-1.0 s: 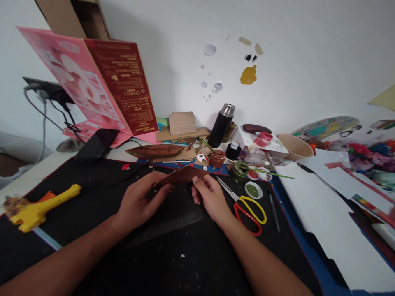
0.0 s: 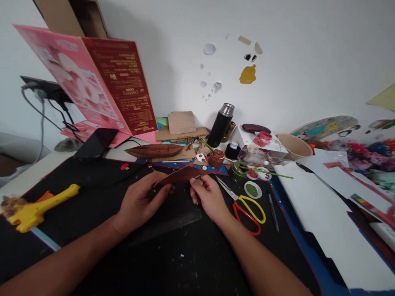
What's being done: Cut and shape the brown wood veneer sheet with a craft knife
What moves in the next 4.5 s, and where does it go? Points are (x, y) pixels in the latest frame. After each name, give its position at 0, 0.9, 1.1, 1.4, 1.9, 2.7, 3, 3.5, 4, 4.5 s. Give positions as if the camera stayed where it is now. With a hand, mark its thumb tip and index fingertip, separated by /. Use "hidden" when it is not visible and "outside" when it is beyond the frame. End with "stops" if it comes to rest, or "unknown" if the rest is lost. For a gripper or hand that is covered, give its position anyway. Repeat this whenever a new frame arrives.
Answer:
brown wood veneer sheet with slot: (181, 174) (178, 168) stops
left hand: (169, 184)/(172, 184) (167, 180)/(168, 179) (168, 179)/(167, 178) (169, 173)/(166, 174) (169, 173)/(167, 176) (167, 171)/(165, 170) (166, 170)/(165, 170) (173, 178)/(171, 180) (171, 175)/(170, 178) (176, 182)/(175, 187)

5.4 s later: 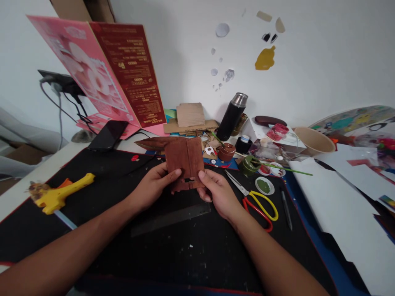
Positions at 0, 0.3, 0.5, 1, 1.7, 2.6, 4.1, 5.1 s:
right hand: (198, 171)/(198, 184) (199, 171)/(194, 185) (200, 170)/(195, 184) (203, 168)/(202, 184) (192, 182)/(193, 187) (191, 179)/(196, 191) (190, 180)/(196, 193) (190, 181)/(194, 188)

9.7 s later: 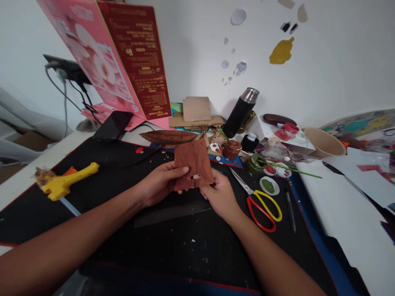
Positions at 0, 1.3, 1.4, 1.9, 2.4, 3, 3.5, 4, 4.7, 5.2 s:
brown wood veneer sheet with slot: (193, 164) (193, 163) (193, 163) (192, 162) (194, 164) (190, 161) (190, 161) (190, 160) (196, 154) (191, 152)
right hand: (193, 179)/(195, 180) (194, 176)/(198, 183) (193, 177)/(198, 183) (195, 174)/(200, 186) (191, 179)/(199, 188) (213, 161)/(207, 179) (211, 162)/(200, 181) (209, 164)/(203, 182) (204, 167)/(199, 174) (203, 167)/(205, 180)

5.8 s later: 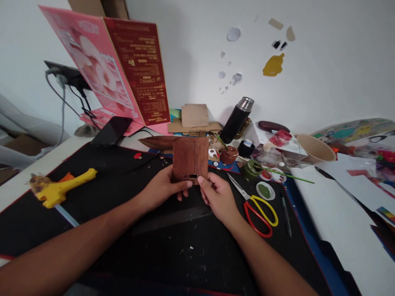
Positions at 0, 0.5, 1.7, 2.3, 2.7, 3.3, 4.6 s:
brown wood veneer sheet with slot: (190, 160) (192, 160) (200, 160) (199, 160) stops
left hand: (196, 184)/(189, 177) (196, 186)/(189, 177) (193, 181)/(188, 171) (191, 179)/(186, 170) (191, 179)/(185, 171) (190, 183)/(186, 174) (188, 174)/(187, 167)
right hand: (198, 176)/(201, 188) (204, 172)/(205, 186) (203, 172)/(204, 187) (205, 171)/(206, 187) (202, 173)/(204, 186) (215, 166)/(214, 182) (211, 167)/(212, 181)

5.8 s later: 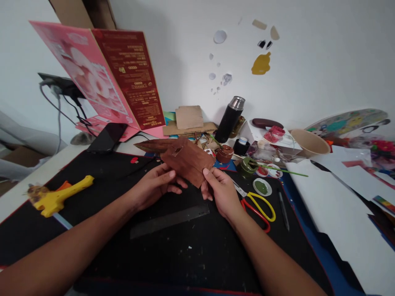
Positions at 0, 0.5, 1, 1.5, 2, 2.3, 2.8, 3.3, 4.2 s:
brown wood veneer sheet with slot: (188, 161) (184, 166) (199, 161) (193, 165) (180, 171) (179, 178) (178, 182) stops
left hand: (176, 172)/(181, 169) (177, 169)/(175, 171) (156, 148)/(164, 156) (162, 152)/(171, 162) (172, 165)/(168, 169) (173, 171)/(169, 172) (168, 173)/(165, 167) (184, 205)/(191, 186) (177, 202)/(184, 191)
right hand: (203, 169)/(204, 183) (202, 170)/(202, 185) (209, 165)/(209, 176) (203, 169)/(203, 181) (206, 167)/(200, 176) (204, 167)/(200, 176) (202, 168)/(198, 176) (204, 168)/(199, 175) (198, 178)/(199, 170)

